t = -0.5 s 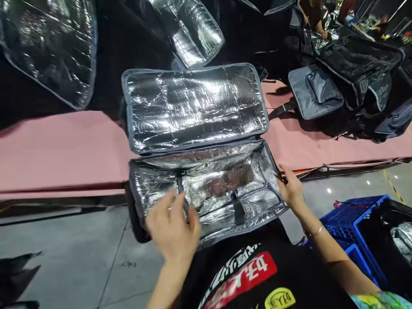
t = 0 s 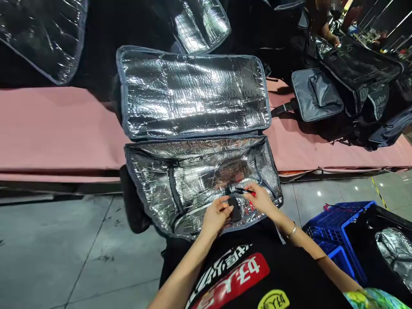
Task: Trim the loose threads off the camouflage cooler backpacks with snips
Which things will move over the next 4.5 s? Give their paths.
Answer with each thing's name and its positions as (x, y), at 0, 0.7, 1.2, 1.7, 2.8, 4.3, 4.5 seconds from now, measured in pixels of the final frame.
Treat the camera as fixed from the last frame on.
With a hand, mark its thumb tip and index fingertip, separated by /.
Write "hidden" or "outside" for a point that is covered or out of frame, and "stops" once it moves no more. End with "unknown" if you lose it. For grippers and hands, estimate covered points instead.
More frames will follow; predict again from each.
red-handled thread snips: (247, 192) (240, 198) (236, 198) (240, 219) (238, 194) (240, 198) (237, 194)
left hand: (234, 206)/(229, 199) (233, 209)/(227, 200) (231, 209)/(228, 200) (230, 199)/(230, 206) stops
right hand: (244, 194)/(244, 191) (241, 200)/(239, 198) (229, 204)/(232, 200) (248, 219)/(234, 223) (243, 196)/(236, 192) (233, 200)/(234, 196) (230, 199)/(232, 196)

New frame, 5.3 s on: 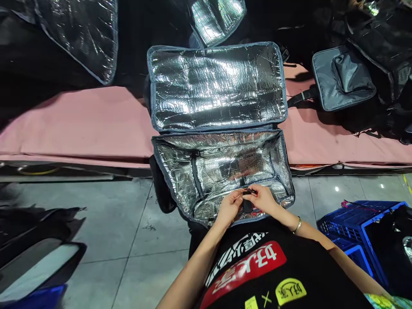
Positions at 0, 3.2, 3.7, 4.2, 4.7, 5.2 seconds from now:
foil-lined black cooler backpack: (220, 148) (246, 156) (229, 171) (226, 168) stops
red-handled thread snips: (250, 191) (306, 184) (266, 176) (271, 177) (269, 177) (273, 171)
left hand: (246, 196)/(246, 192) (226, 128)/(231, 136) (231, 157)/(238, 163) (241, 162)/(245, 167) (242, 165)/(246, 169) (242, 166)/(247, 169)
right hand: (244, 197)/(246, 195) (300, 184)/(301, 180) (258, 156)/(254, 162) (265, 160)/(260, 167) (263, 178)/(264, 174) (268, 172)/(270, 169)

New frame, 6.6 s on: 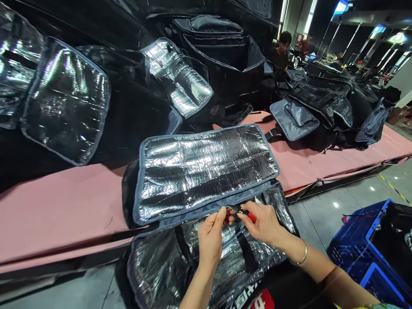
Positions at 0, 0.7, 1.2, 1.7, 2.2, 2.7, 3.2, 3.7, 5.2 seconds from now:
foil-lined black cooler backpack: (210, 219) (212, 208) (214, 204) (214, 204) (214, 205) (214, 206) (214, 207) (215, 207) (209, 201)
red-handled thread snips: (247, 214) (245, 183) (244, 178) (260, 174) (235, 183) (257, 169) (260, 169) (234, 187) (246, 170)
left hand: (226, 210)/(231, 213) (247, 223)/(247, 209) (217, 186)/(218, 192) (218, 187)/(218, 192) (217, 190)/(217, 196) (217, 190)/(217, 197) (218, 191)/(217, 199) (217, 192)/(217, 198) (231, 192)/(231, 194)
right hand: (241, 216)/(241, 213) (246, 185)/(240, 185) (238, 184)/(240, 177) (240, 180)/(237, 186) (234, 187)/(231, 184) (234, 183)/(234, 187) (236, 183)/(236, 187) (238, 183)/(234, 186) (241, 176)/(239, 170)

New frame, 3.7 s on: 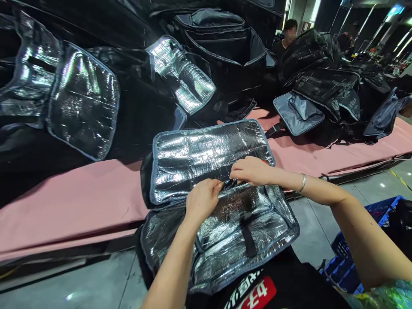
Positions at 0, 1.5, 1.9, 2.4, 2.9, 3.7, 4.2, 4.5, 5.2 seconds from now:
foil-lined black cooler backpack: (217, 199) (211, 194) (211, 193) (213, 191) (216, 203) (217, 210) (216, 211) (214, 211) (221, 203)
red-handled thread snips: (235, 180) (247, 164) (261, 158) (241, 172) (237, 190) (233, 202) (242, 178) (245, 179) (241, 174)
left hand: (219, 185)/(220, 190) (233, 185)/(233, 188) (230, 184)/(229, 188) (192, 182)/(205, 190) (200, 198)/(208, 199) (204, 206)/(212, 207) (204, 210)/(212, 210) (206, 213)/(214, 213) (213, 190)/(214, 189)
right hand: (239, 176)/(235, 179) (242, 170)/(241, 164) (242, 171)/(241, 173) (238, 175)/(231, 165) (233, 193)/(230, 186) (225, 204)/(228, 203) (240, 184)/(238, 178) (245, 179)/(239, 179) (238, 178)/(238, 181)

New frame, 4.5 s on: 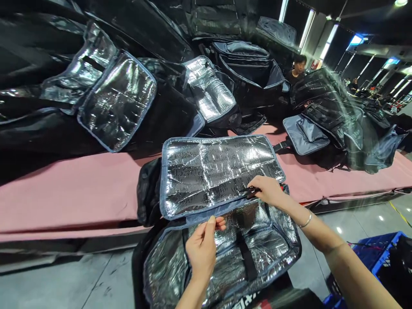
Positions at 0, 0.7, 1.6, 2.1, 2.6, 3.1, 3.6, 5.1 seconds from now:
foil-lined black cooler backpack: (220, 220) (229, 212) (229, 211) (229, 211) (229, 211) (228, 211) (241, 223) (226, 214)
red-handled thread snips: (254, 191) (250, 185) (258, 188) (283, 178) (286, 182) (254, 191) (249, 196) (259, 188)
left hand: (214, 220)/(220, 222) (226, 197)/(225, 196) (240, 196)/(239, 198) (238, 195)/(237, 200) (238, 195)/(237, 200) (238, 196)/(238, 201) (236, 200)/(238, 204) (247, 200)/(246, 201)
right hand: (254, 191)/(248, 190) (247, 189)/(247, 192) (253, 195)/(253, 196) (261, 189)/(257, 191) (262, 189)/(260, 192) (258, 191)/(256, 189) (254, 196)/(249, 194) (255, 192)/(257, 192)

